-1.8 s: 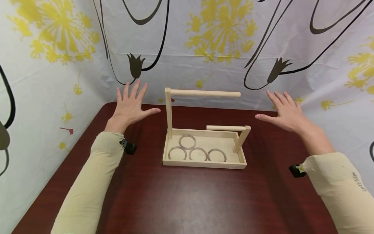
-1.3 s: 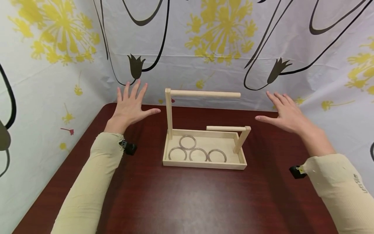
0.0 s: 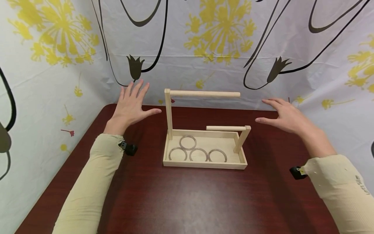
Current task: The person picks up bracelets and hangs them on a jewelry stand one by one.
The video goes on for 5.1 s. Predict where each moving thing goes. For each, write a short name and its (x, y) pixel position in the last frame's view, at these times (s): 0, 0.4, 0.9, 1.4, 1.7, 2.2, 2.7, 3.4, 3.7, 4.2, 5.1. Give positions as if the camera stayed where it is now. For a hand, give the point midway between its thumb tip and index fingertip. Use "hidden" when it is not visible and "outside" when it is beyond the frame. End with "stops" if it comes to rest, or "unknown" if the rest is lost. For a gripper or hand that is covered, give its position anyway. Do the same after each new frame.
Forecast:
left hand: (157, 97) (159, 99) (161, 102) (163, 104) (164, 103) (166, 100) (166, 97) (167, 93) (168, 93) (170, 93) (171, 93)
right hand: (263, 110) (262, 112) (259, 115) (259, 116) (258, 116) (259, 117) (259, 118) (255, 118) (255, 118) (252, 118) (249, 120)

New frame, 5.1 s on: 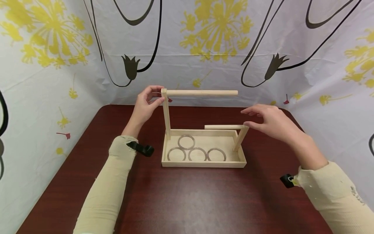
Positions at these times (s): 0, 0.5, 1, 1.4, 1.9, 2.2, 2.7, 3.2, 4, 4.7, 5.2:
right hand: (247, 118) (243, 119) (236, 119) (229, 119) (217, 122) (208, 126) (194, 131) (180, 138) (187, 135) (190, 141) (189, 143)

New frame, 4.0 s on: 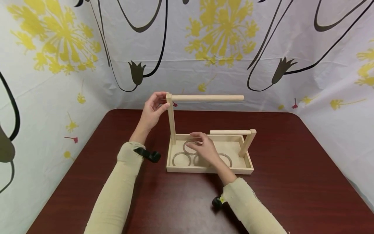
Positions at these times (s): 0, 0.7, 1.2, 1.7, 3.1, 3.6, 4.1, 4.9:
translucent pink bangle: (192, 148) (192, 148) (192, 147) (192, 150) (185, 142) (186, 139) (194, 130) (213, 122)
right hand: (192, 140) (195, 145) (194, 148) (194, 152) (188, 142) (187, 139) (196, 130) (217, 123)

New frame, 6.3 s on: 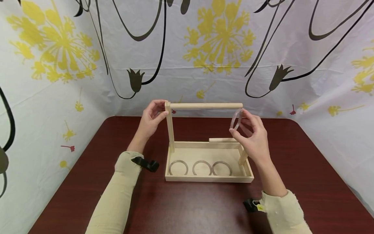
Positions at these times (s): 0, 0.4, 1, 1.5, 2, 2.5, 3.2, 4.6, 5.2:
translucent pink bangle: (236, 120) (238, 118) (240, 114) (239, 112) (237, 109) (232, 109) (219, 110) (200, 112) (200, 113)
right hand: (240, 120) (243, 117) (244, 114) (243, 111) (242, 109) (236, 111) (224, 113) (205, 114) (207, 114)

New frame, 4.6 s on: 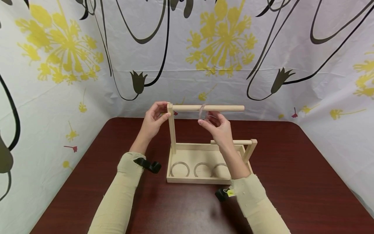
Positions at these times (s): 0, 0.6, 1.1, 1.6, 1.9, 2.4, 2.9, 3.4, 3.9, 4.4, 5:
right hand: (207, 116) (209, 116) (212, 115) (213, 116) (214, 117) (210, 120) (205, 124) (199, 130) (191, 138) (185, 147) (182, 154)

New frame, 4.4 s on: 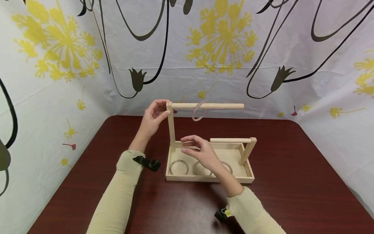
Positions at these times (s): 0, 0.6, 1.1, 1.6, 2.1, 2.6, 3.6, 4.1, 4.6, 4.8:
translucent pink bangle: (179, 168) (179, 168) (179, 168) (179, 168) (179, 167) (180, 166) (179, 154) (184, 151) (190, 147) (193, 143)
right hand: (185, 145) (182, 152) (180, 156) (178, 160) (176, 167) (178, 166) (178, 153) (182, 150) (190, 145) (193, 142)

